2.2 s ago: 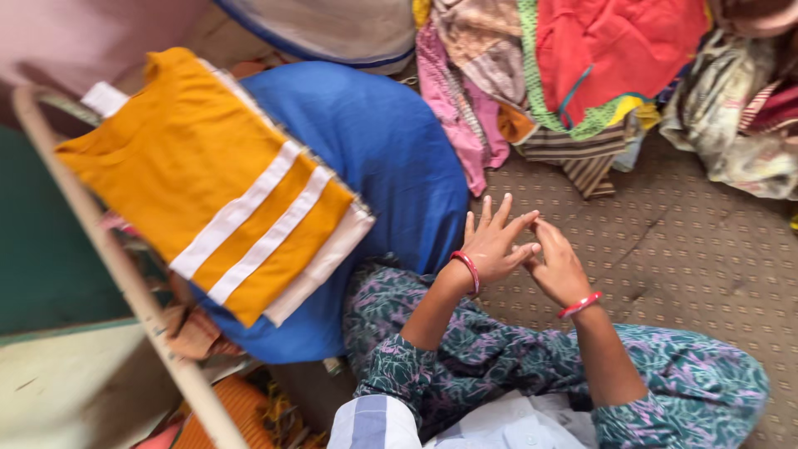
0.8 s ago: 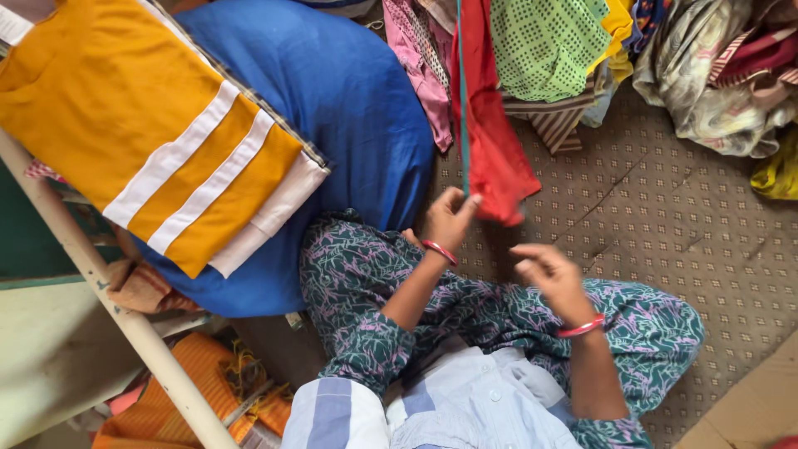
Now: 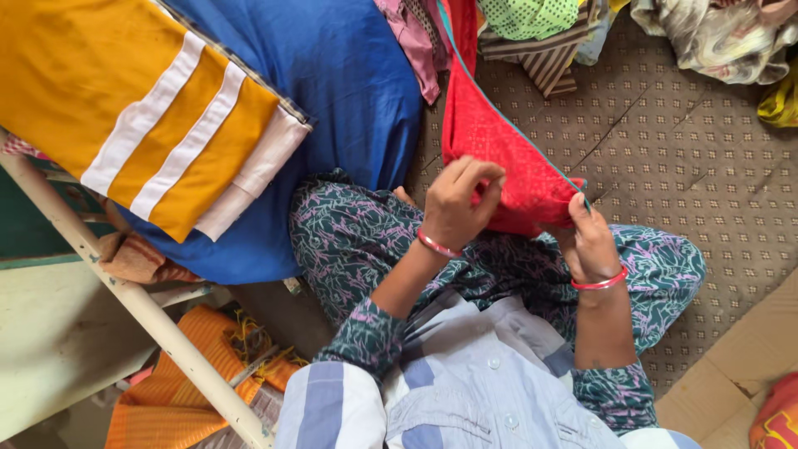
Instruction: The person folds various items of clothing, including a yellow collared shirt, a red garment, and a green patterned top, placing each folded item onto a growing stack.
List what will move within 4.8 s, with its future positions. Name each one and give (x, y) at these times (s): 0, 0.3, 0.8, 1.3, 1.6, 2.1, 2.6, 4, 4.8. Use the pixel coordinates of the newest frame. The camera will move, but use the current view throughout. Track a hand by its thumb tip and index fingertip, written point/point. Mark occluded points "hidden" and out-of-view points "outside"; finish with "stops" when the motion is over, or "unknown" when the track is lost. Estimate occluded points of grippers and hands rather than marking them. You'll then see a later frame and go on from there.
red blouse with teal trim: (499, 156) (494, 141) (495, 147) (464, 154) (467, 167) (479, 177) (469, 167) (467, 154) (443, 149)
left hand: (503, 186)/(502, 180) (510, 201)/(512, 197) (490, 215)/(501, 210) (506, 163)/(512, 128) (521, 183)/(534, 166) (533, 239)/(535, 241) (518, 224)/(506, 207) (465, 198)/(461, 190) (471, 185)/(466, 169)
right hand: (577, 195)/(549, 187) (586, 178)/(561, 188) (593, 175)/(548, 154) (511, 212)/(508, 201) (534, 193)/(525, 193) (583, 150)/(553, 143) (599, 140)/(588, 140) (574, 167)/(577, 153) (539, 203)/(537, 197)

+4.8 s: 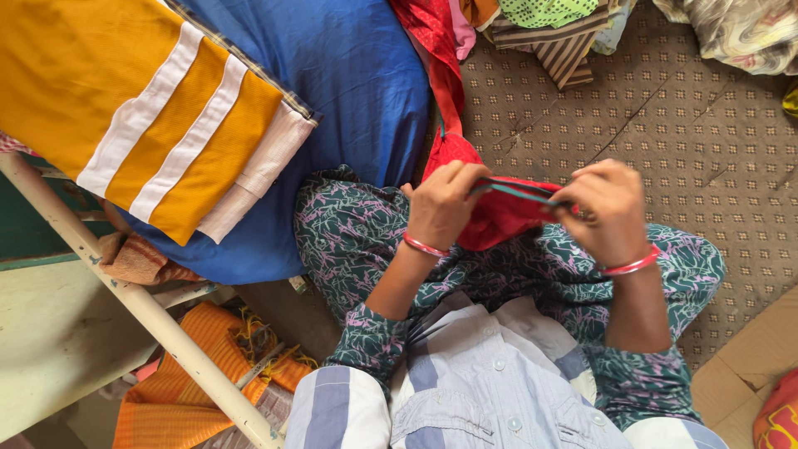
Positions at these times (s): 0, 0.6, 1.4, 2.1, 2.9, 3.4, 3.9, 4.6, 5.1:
red blouse with teal trim: (464, 152) (465, 158) (513, 187) (559, 152) (491, 161) (570, 192) (581, 194) (529, 172) (540, 167)
left hand: (490, 189)/(486, 172) (529, 204)/(529, 180) (499, 169)/(495, 154) (474, 166)/(473, 151) (453, 134)/(424, 104) (507, 216)/(507, 173) (454, 136)/(463, 92) (467, 169)/(464, 142) (510, 182)/(513, 171)
right hand: (560, 208)/(559, 201) (573, 211)/(570, 205) (595, 178)/(592, 159) (474, 161)/(496, 103) (513, 209)/(496, 204) (629, 203)/(623, 200) (670, 235)/(653, 217) (481, 197)/(482, 179) (481, 171)/(481, 154)

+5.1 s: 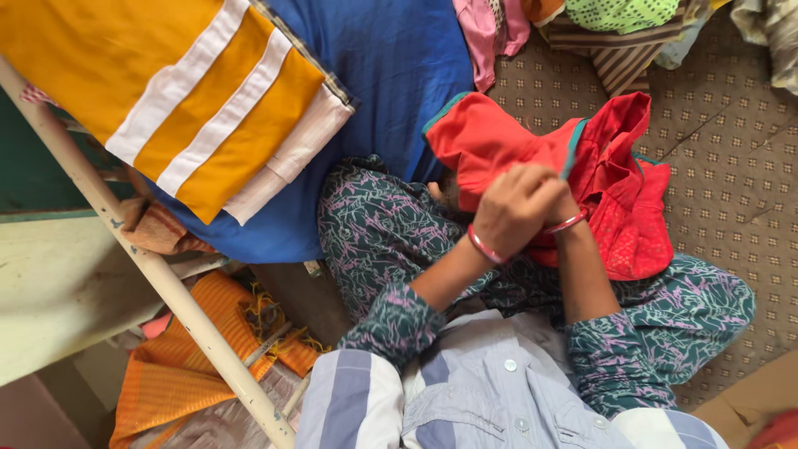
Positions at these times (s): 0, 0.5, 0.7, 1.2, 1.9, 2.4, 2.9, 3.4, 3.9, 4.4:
red blouse with teal trim: (580, 181) (583, 182) (588, 181) (568, 180) (541, 180) (574, 192) (558, 203) (559, 210) (570, 132) (572, 130)
left hand: (550, 194)/(555, 184) (530, 195)/(557, 164) (509, 190)/(519, 177) (470, 140)/(507, 131) (461, 127)/(457, 105) (559, 227)/(576, 174) (499, 166)/(533, 147) (487, 175)/(497, 169) (545, 171)/(557, 141) (529, 163)/(529, 157)
right hand: (514, 175)/(515, 157) (530, 190)/(535, 167) (540, 192)/(532, 181) (511, 168)/(492, 155) (604, 189)/(637, 158) (562, 201)/(573, 189) (562, 208)/(579, 207) (592, 227)/(605, 221) (551, 207)/(584, 156) (696, 206)/(676, 170)

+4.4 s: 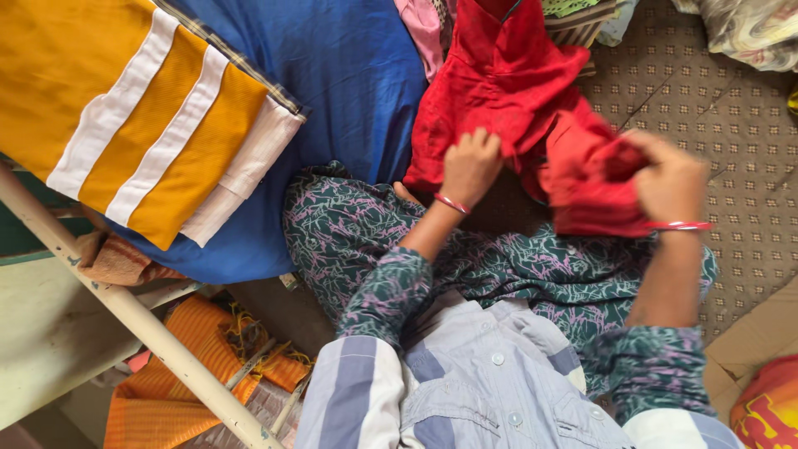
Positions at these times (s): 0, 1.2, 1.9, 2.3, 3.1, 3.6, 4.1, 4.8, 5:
red blouse with teal trim: (530, 112) (519, 147) (626, 14) (526, 113) (523, 135) (525, 152) (546, 175) (552, 183) (571, 202)
left hand: (494, 149)/(493, 143) (445, 161)/(455, 145) outside (383, 134)/(387, 120) (500, 174)/(498, 165) (450, 126)/(445, 127) (443, 119)/(446, 111) (535, 140)/(539, 137) (566, 167)/(568, 168)
right hand: (655, 173)/(632, 140) (560, 155)/(571, 137) outside (653, 196)/(662, 172) (526, 217)/(529, 201) (603, 198)/(590, 196) (635, 209)/(621, 203) (610, 232)/(615, 243) (649, 237)/(649, 250)

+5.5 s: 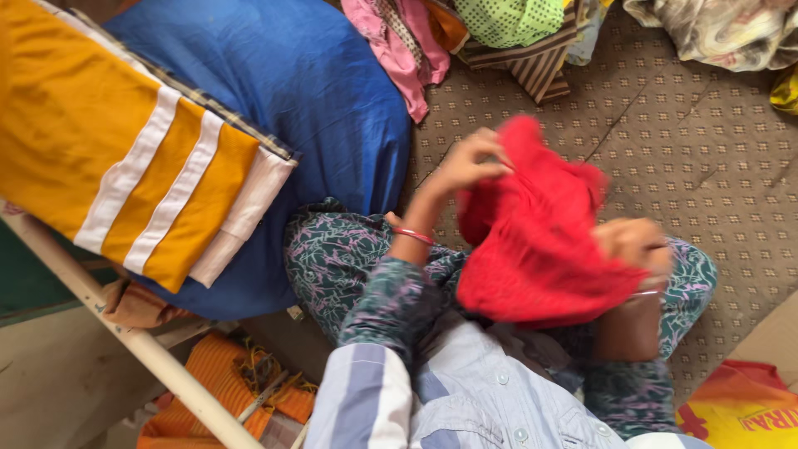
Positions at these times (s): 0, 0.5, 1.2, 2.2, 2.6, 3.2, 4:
red blouse with teal trim: (542, 231) (509, 176) (522, 194) (514, 170) (514, 165) (524, 178) (496, 218)
left hand: (507, 175)/(507, 167) (461, 198)/(453, 194) (512, 264)/(526, 262) (474, 143)/(477, 136) (476, 145)/(481, 136) (410, 138)/(419, 120) (388, 144)/(390, 143)
right hand: (648, 274)/(636, 274) (599, 189)/(586, 185) (593, 193)/(581, 190) (601, 193)/(593, 186) (616, 190)/(605, 183) (658, 178)/(670, 161) (600, 239)/(592, 225)

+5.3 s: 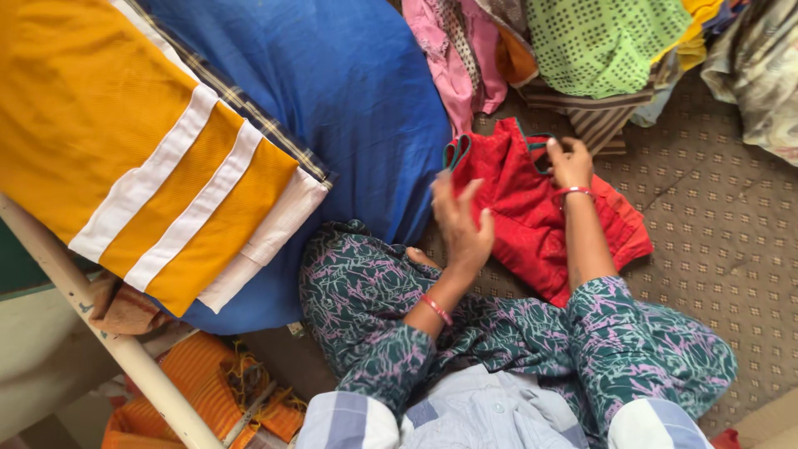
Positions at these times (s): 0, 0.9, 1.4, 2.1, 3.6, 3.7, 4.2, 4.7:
red blouse with teal trim: (542, 212) (537, 261) (524, 293) (525, 304) (542, 155) (526, 177) (531, 208) (526, 195)
left hand: (485, 213)/(473, 183) (491, 285)/(496, 274) (497, 306)/(502, 301) (511, 279)/(510, 267) (494, 203)/(498, 180) (485, 226)/(483, 205) (492, 261)/(497, 232) (494, 244)/(509, 220)
right hand: (553, 141)/(559, 140) (554, 257)/(549, 226) (537, 293)/(540, 276) (545, 289)/(549, 246) (599, 270)/(590, 245) (574, 277)/(566, 254) (560, 268)/(566, 260) (540, 245)/(542, 211)

